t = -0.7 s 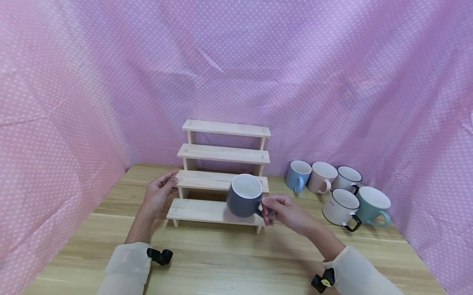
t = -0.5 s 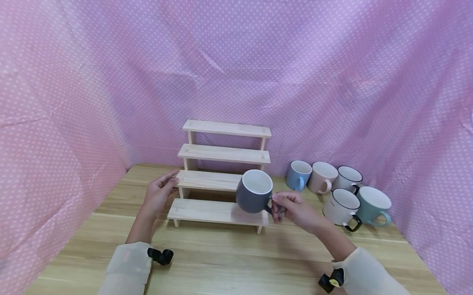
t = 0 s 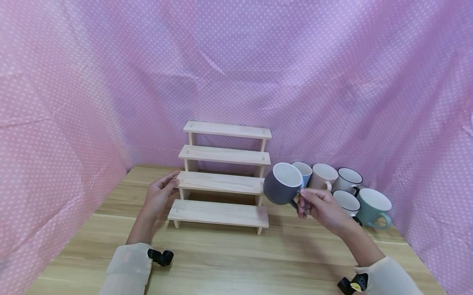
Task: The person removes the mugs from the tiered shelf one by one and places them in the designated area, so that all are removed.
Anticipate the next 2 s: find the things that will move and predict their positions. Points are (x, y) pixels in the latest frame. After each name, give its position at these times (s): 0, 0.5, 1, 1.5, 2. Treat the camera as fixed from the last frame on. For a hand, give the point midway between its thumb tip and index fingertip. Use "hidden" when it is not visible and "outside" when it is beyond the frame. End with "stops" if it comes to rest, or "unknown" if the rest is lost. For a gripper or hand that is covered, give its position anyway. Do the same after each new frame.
dark gray mug: (282, 184) (309, 186) (314, 193) (312, 198) (311, 205)
right hand: (300, 202) (324, 205) (324, 212) (319, 217) (316, 222)

